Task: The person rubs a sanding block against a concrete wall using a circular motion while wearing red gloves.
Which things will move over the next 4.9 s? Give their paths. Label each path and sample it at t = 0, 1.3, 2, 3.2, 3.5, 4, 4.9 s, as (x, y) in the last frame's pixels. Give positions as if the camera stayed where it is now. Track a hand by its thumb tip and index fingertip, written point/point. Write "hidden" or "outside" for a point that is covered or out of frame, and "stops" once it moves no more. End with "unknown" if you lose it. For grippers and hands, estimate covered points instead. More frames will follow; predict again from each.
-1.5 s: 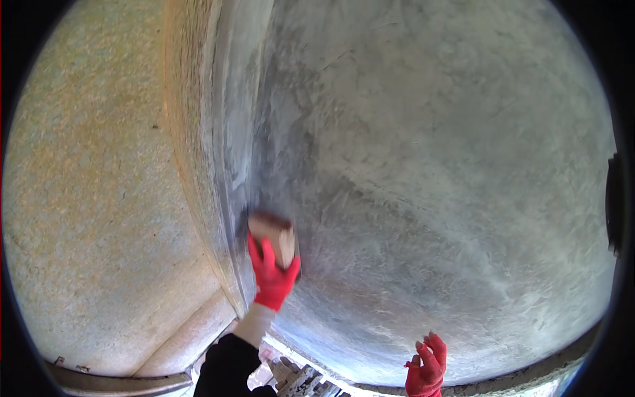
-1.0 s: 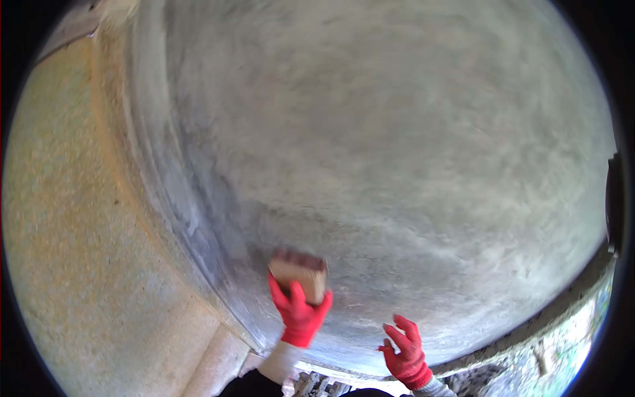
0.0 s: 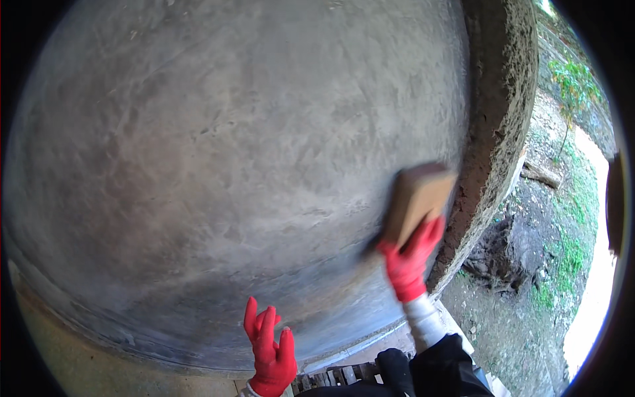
wooden sanding block: (417, 205) (342, 290) (443, 209) (429, 196) (311, 297) (290, 287) (272, 207)
left hand: (290, 331)/(278, 305) (275, 346)/(266, 319) (256, 354)/(244, 329) (262, 363)/(248, 339) (260, 356)/(248, 335) (234, 352)/(221, 332) outside/(146, 393)
right hand: (391, 242)/(431, 217) (350, 297)/(356, 286) (413, 229)/(453, 208) (404, 211)/(447, 191) (307, 308)/(295, 306) (305, 297)/(293, 293) (272, 234)/(270, 204)

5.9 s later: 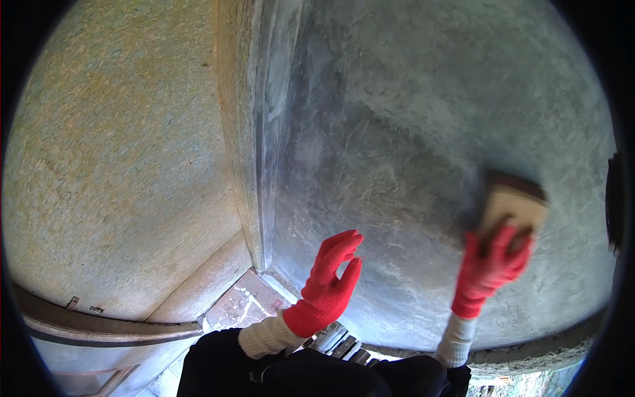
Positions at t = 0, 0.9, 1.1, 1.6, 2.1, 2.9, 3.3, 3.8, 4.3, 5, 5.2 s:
wooden sanding block: (512, 211) (446, 217) (496, 228) (461, 232) (444, 210) (321, 140) (339, 150) (324, 141) (331, 141) (365, 131) (386, 159)
left hand: (358, 262)/(359, 234) (468, 250)/(441, 209) (484, 261)/(491, 233) (448, 255)/(453, 237) (441, 241)/(441, 206) (347, 158)/(308, 134) (364, 174)/(331, 144) (362, 167)/(326, 135) (358, 162)/(316, 136) (393, 169)/(358, 124) (403, 195)/(381, 153)
right hand: (474, 230)/(512, 214) (480, 289)/(495, 268) (498, 292)/(513, 273) (497, 285)/(512, 264) (497, 278)/(511, 258) (504, 271)/(515, 257) (502, 271)/(513, 255) (508, 264)/(520, 249) (501, 265)/(516, 255) (488, 264)/(509, 253) (490, 265)/(509, 254)

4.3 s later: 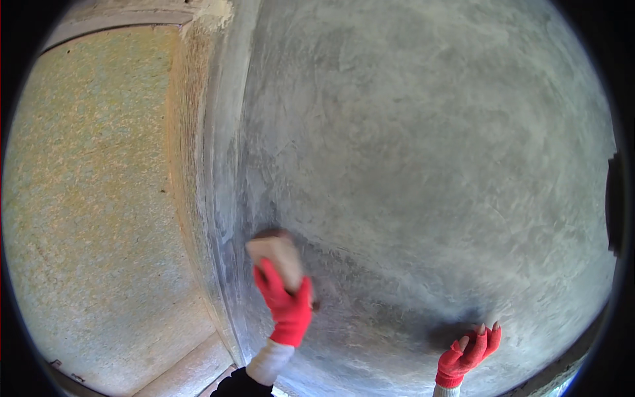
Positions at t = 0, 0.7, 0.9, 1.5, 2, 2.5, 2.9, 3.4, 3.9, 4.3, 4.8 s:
wooden sanding block: (277, 261) (303, 252) (326, 275) (267, 253) (262, 249) (261, 248) (282, 232) (260, 250) (410, 337) (499, 361) outside
left hand: (305, 277)/(262, 258) (337, 281)/(293, 250) (351, 302)/(317, 274) (294, 263)/(246, 243) (281, 255)/(235, 242) (293, 262)/(248, 239) (307, 255)/(266, 225) (296, 269)/(256, 244) (403, 350)/(401, 334) (462, 392)/(485, 376) (442, 394)/(462, 376)
right hand: (467, 339)/(482, 324) (454, 342)/(474, 326) (456, 342)/(474, 327) (455, 339)/(470, 323) (453, 343)/(468, 326) (454, 341)/(470, 324) (457, 339)/(474, 322) (453, 341)/(470, 324) (386, 375)/(407, 356) (467, 368)/(510, 367) outside

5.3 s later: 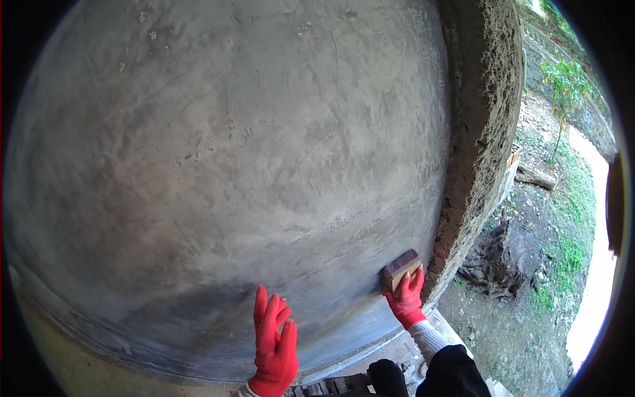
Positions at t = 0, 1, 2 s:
wooden sanding block: (402, 270) (419, 194) (426, 192)
right hand: (384, 286)/(411, 268) (393, 222)/(428, 190) (404, 220)/(434, 189)

